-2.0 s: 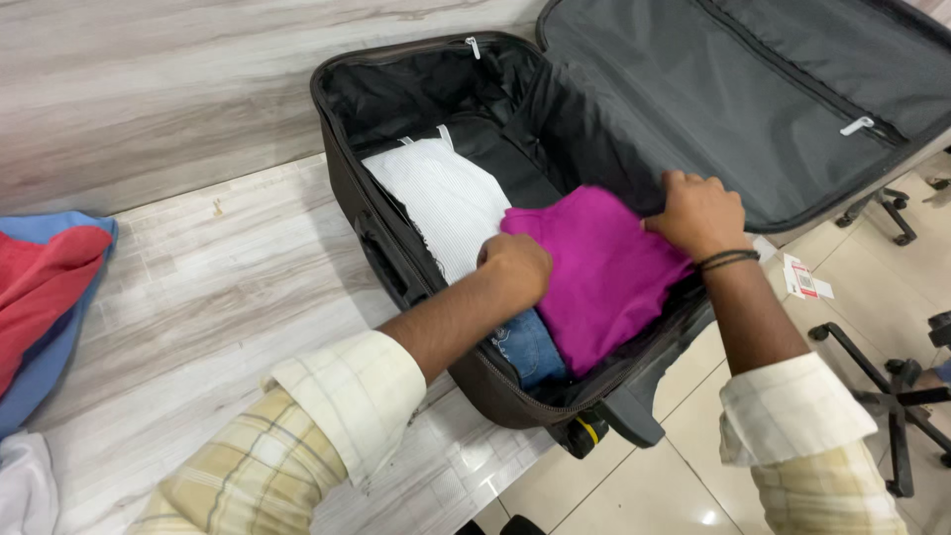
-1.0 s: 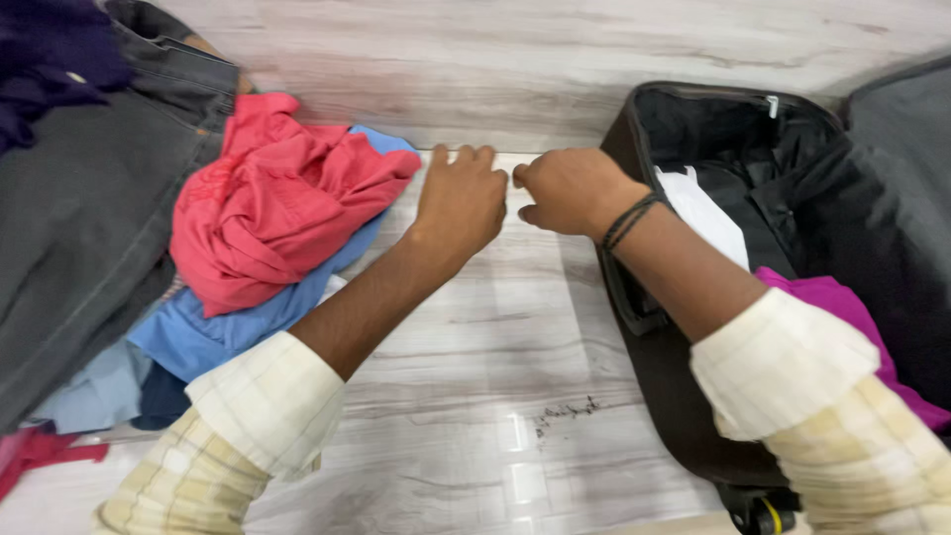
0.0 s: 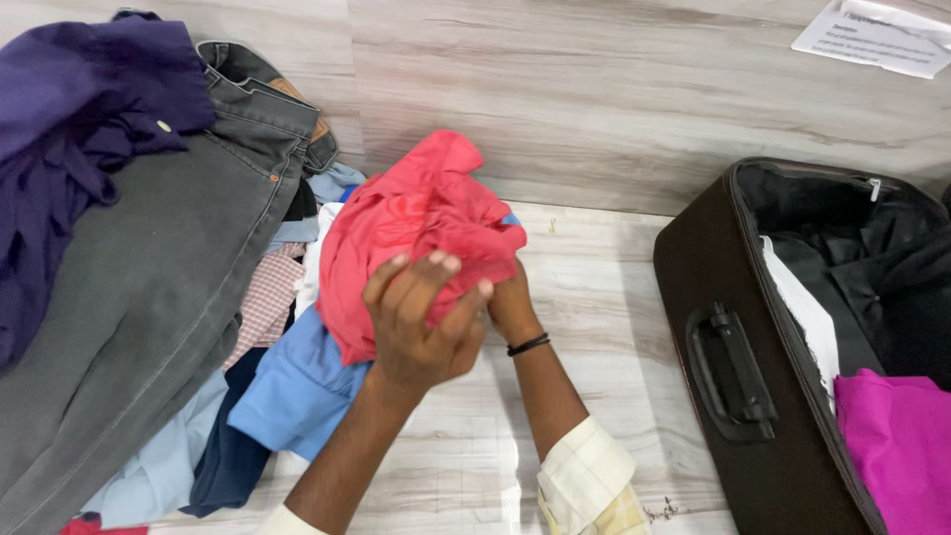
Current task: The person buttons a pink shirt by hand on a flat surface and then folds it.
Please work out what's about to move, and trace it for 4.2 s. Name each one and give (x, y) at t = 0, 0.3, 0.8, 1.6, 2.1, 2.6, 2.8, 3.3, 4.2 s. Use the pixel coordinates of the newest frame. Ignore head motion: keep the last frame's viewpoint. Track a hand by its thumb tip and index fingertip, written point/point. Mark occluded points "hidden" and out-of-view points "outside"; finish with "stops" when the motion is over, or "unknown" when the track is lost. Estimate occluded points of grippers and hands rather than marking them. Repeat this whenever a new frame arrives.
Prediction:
coral pink button-up shirt: (416, 245) (549, 223) (543, 342) (549, 439) (583, 471) (573, 438) (576, 440) (563, 475) (535, 436)
light blue long-sleeve top: (309, 379) (386, 304) (369, 277) (397, 294) (402, 311) stops
left hand: (472, 303)/(485, 281) (489, 325)/(520, 303) (423, 280)/(416, 239) (490, 304)/(482, 273) (595, 344)/(603, 322) (530, 338)/(534, 305) (571, 456)/(576, 399) (567, 355)/(554, 318) outside
right hand: (476, 252)/(465, 239) (584, 223)/(570, 206) (592, 319)/(588, 304) (604, 445)/(619, 401) outside outside outside (608, 391)/(603, 370) (557, 311)/(560, 300)

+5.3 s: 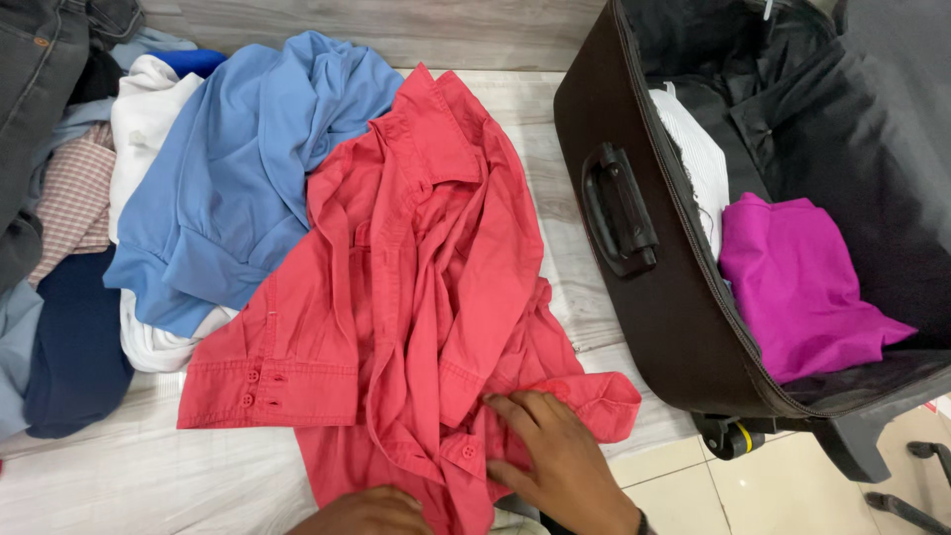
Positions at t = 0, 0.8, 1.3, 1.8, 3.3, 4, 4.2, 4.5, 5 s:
coral pink button-up shirt: (423, 320) (435, 337) (408, 270) (403, 248) (405, 251) (412, 248) stops
left hand: outside/(432, 532) (403, 237)/(371, 198) (359, 99)/(360, 123) (358, 115)/(359, 126) (397, 128)/(392, 124) (399, 127)/(395, 127) (398, 126)/(394, 124) (400, 127)/(399, 123) (403, 134)/(405, 127)
right hand: (492, 464)/(491, 401) (496, 264)/(499, 239) (397, 140)/(401, 131) (384, 151)/(384, 139) (408, 144)/(409, 134) (412, 143)/(411, 132) (413, 137)/(411, 129) (414, 133)/(418, 118) (422, 133)/(424, 116)

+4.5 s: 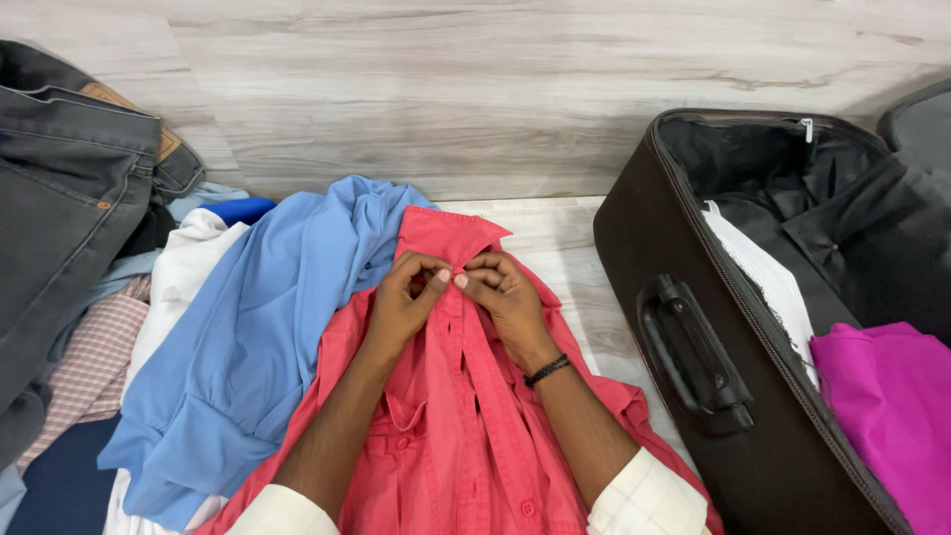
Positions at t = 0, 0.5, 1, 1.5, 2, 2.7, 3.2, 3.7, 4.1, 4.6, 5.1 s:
coral pink button-up shirt: (461, 398) (462, 401) (461, 399) (463, 406) (466, 435) (464, 434) (470, 438) stops
left hand: (448, 275)/(447, 270) (451, 281)/(453, 274) (454, 285)/(451, 251) (451, 299)/(443, 269) (436, 299)/(432, 284) (415, 347)/(429, 328) (460, 333)/(454, 334) (454, 334)/(450, 333) (453, 328)/(448, 322) (441, 311)/(440, 309) (456, 327)/(456, 316)
right hand: (463, 280)/(467, 264) (470, 280)/(472, 262) (473, 275)/(476, 260) (474, 298)/(477, 277) (483, 345)/(479, 298) (499, 339)/(499, 312) (492, 341)/(479, 319) (490, 338)/(486, 328) (503, 333)/(496, 339) (483, 338)/(478, 315) (473, 335)/(479, 325)

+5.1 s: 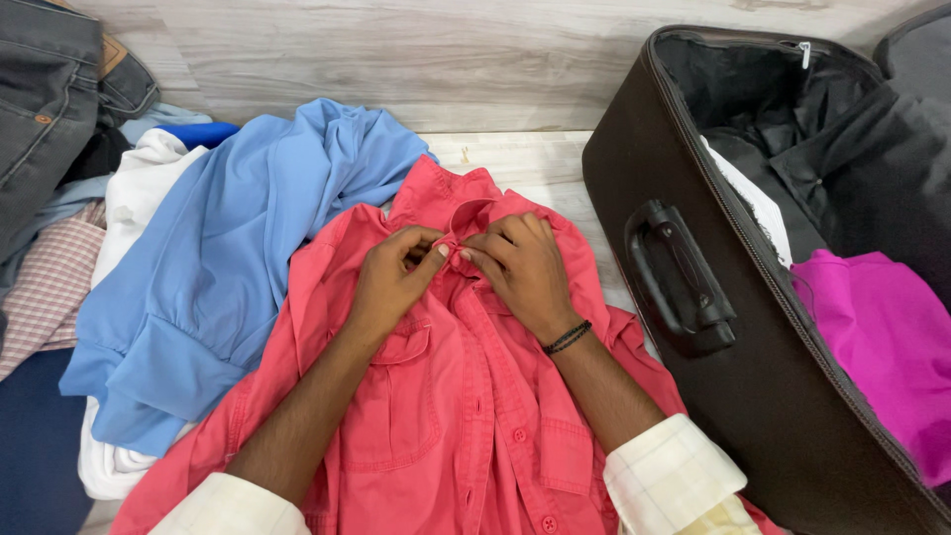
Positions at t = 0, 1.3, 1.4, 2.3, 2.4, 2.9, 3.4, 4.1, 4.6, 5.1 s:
left hand: (445, 250)/(444, 239) (447, 253)/(450, 242) (450, 259)/(450, 247) (455, 260)/(457, 238) (451, 255)/(454, 238) (450, 250)/(451, 224) (458, 265)/(455, 208) (457, 260)/(455, 212) (432, 250)/(435, 240) (442, 262)/(430, 236)
right hand: (463, 255)/(469, 246) (470, 259)/(469, 249) (470, 261)/(467, 251) (474, 259)/(468, 258) (471, 262)/(466, 259) (463, 257)/(457, 265) (477, 248)/(470, 259) (474, 250)/(476, 268) (477, 259)/(485, 200) (471, 275)/(472, 254)

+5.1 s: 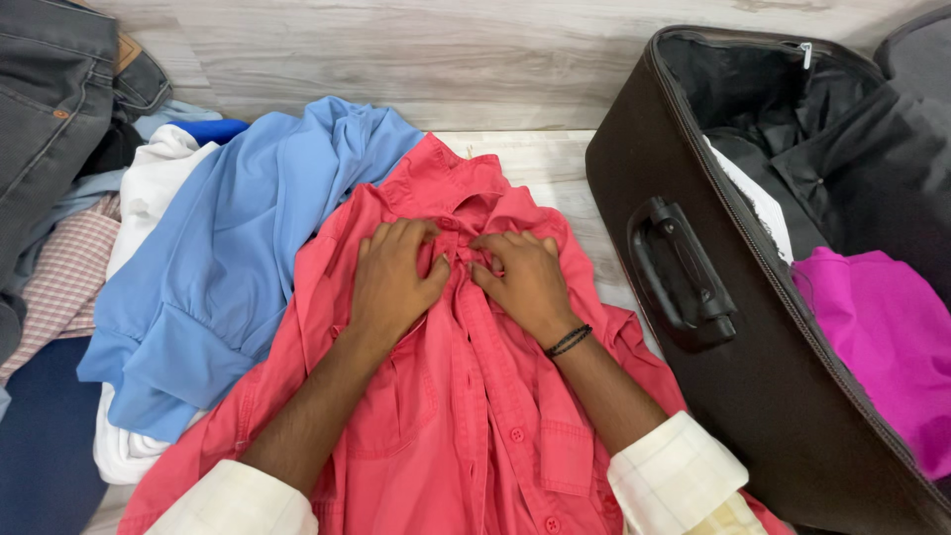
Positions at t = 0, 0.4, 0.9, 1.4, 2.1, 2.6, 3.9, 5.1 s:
left hand: (446, 259)/(434, 233) (444, 263)/(437, 260) (436, 245)/(432, 244) (439, 243)/(443, 242) (448, 255)/(448, 251) (450, 258)/(451, 252) (459, 270)/(448, 233) (410, 244)/(398, 203)
right hand: (474, 271)/(475, 251) (473, 265)/(482, 256) (471, 257)/(472, 250) (466, 254)/(467, 246) (463, 266)/(465, 241) (469, 270)/(466, 248) (485, 253)/(470, 233) (512, 346)/(517, 281)

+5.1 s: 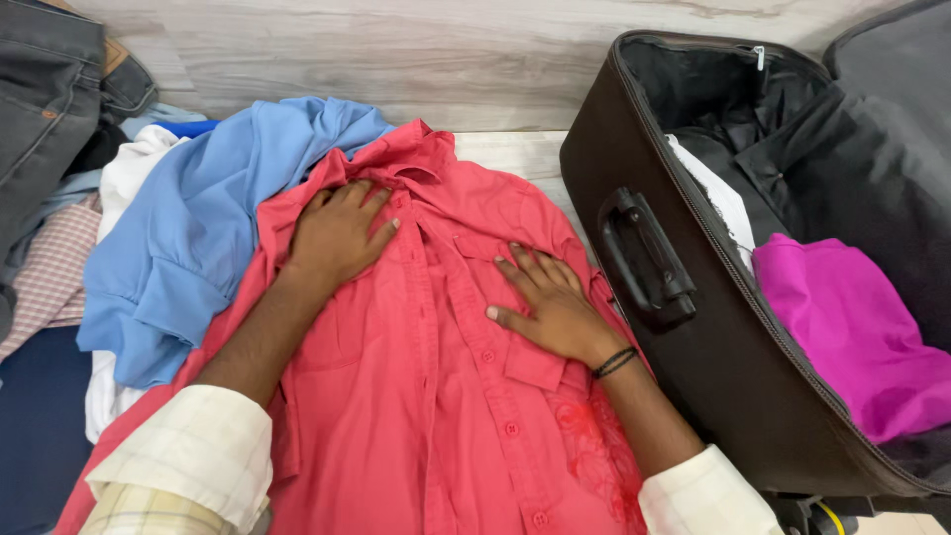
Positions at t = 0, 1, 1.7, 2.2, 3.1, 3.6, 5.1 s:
coral pink button-up shirt: (438, 339) (431, 323) (420, 325) (421, 323) (422, 325) (422, 326) (432, 330)
left hand: (398, 222)/(387, 185) (347, 263)/(344, 266) (347, 267)/(346, 257) (350, 257)/(354, 246) (359, 269)/(363, 262) (360, 273)/(363, 264) (345, 277)/(360, 250)
right hand: (493, 317)/(499, 257) (359, 300)/(362, 280) (370, 278)/(372, 270) (363, 277)/(358, 264) (375, 267)/(380, 260) (370, 271)/(381, 258) (396, 259)/(385, 231)

